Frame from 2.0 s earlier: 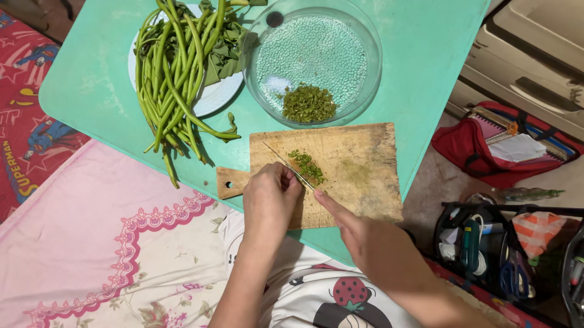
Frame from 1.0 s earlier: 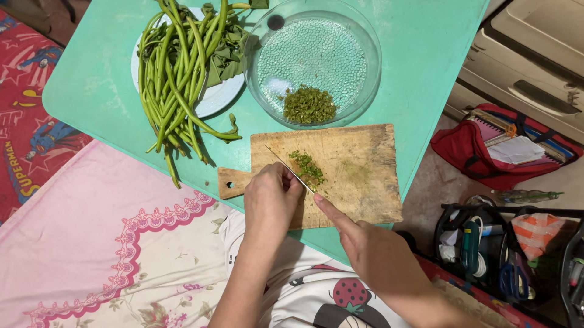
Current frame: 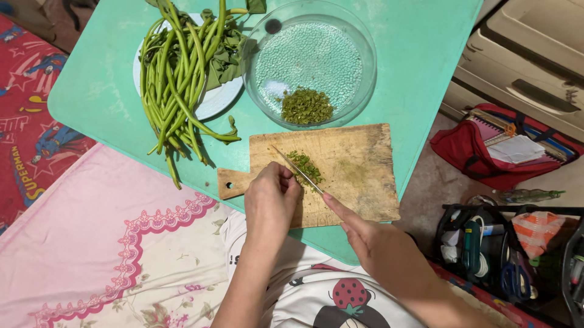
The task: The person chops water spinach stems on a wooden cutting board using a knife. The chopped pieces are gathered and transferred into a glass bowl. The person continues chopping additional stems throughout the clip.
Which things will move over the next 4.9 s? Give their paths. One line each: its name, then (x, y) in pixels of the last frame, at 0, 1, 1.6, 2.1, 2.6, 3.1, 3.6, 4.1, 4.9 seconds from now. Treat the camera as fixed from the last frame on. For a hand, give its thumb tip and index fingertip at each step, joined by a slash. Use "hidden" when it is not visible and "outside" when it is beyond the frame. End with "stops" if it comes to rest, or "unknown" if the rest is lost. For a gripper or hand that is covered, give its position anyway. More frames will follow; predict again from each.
knife with red and black handle: (319, 190) (316, 190) (319, 180) (327, 179) (343, 183) (352, 192) (364, 200) (373, 195) (347, 186)
left hand: (292, 181)/(286, 178) (294, 178)/(290, 178) (298, 173)/(289, 178) (346, 216)/(319, 170) (338, 213)/(319, 169) (312, 188)/(315, 168) (334, 189)/(335, 172) (287, 162)/(283, 159) (298, 170)/(300, 166)
right hand: (345, 231)/(327, 190) (343, 233)/(326, 192) (338, 213)/(326, 174) (345, 218)/(337, 177) (358, 211)/(356, 178) (376, 219)/(386, 186) (390, 227)/(411, 210) (410, 227)/(427, 212) (370, 221)/(374, 217)

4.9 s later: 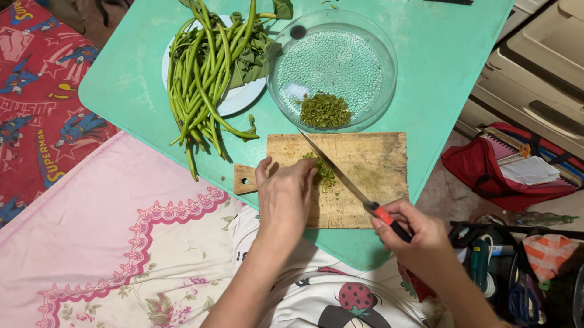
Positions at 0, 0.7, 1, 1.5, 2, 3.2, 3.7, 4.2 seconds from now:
knife with red and black handle: (356, 191) (360, 184) (360, 186) (360, 186) (365, 182) (351, 210) (356, 200) (360, 200)
long green water spinach stem: hidden hidden hidden (205, 17) (245, 20) (242, 194) (261, 199) (260, 189)
left hand: (310, 171)/(312, 167) (232, 79)/(215, 61) (219, 70)/(212, 55) (220, 37)/(203, 39) (247, 53)/(249, 39) (292, 169)/(290, 158) (310, 182)/(313, 158) (310, 178)/(315, 158)
right hand: (377, 226)/(380, 223) (376, 224)/(375, 220) (374, 223)/(373, 221) (374, 222)/(373, 220) (378, 216)/(376, 216) (366, 240)/(369, 235) (369, 235)/(373, 233) (374, 236)/(377, 227)

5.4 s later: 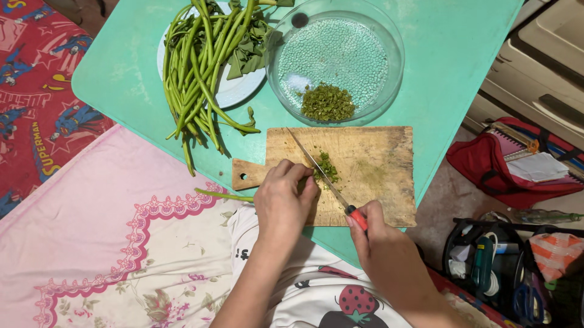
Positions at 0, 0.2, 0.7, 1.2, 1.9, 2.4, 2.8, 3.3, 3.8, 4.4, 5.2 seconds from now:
knife with red and black handle: (339, 196) (339, 197) (339, 196) (331, 186) (331, 189) (334, 190) (333, 190) (328, 184) (335, 188) (337, 194) (333, 194)
right hand: (351, 224)/(364, 221) (353, 227)/(366, 223) (351, 226)/(365, 219) (342, 211)/(356, 210) (341, 214)/(356, 211) (344, 212)/(358, 211) (343, 213)/(361, 213) (338, 208)/(356, 207) (346, 212)/(363, 212) (347, 217)/(365, 216) (342, 218)/(358, 216)

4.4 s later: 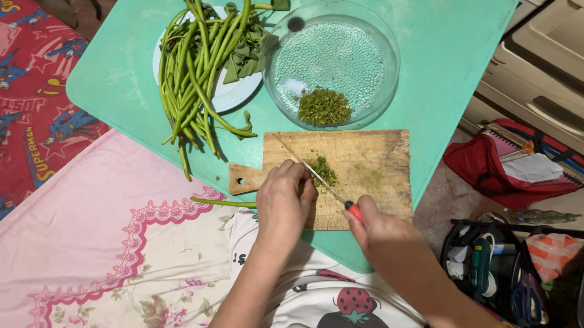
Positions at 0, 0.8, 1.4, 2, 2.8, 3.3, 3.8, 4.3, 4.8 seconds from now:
right hand: (347, 218)/(365, 217) (342, 219)/(358, 217) (345, 216)/(362, 217) (339, 211)/(356, 212) (338, 216)/(355, 217) (337, 215)/(352, 211) (346, 216)/(362, 217) stops

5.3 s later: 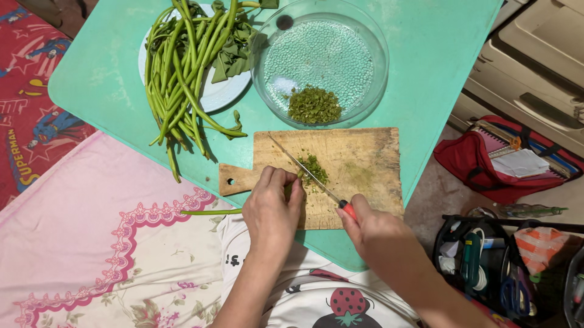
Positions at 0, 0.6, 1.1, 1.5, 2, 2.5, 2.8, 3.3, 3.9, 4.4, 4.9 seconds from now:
knife with red and black handle: (330, 194) (325, 194) (316, 191) (325, 195) (327, 192) (325, 194) (320, 187) (323, 196) (323, 194) (326, 191) (329, 195)
right hand: (339, 216)/(358, 217) (335, 216)/(354, 215) (325, 212)/(344, 210) (335, 218)/(353, 218) (337, 211)/(355, 211) (333, 214)/(351, 214) (328, 206)/(346, 206) (332, 217)/(352, 219) (331, 215)/(351, 218) (334, 212)/(352, 213) (338, 218)/(355, 219)

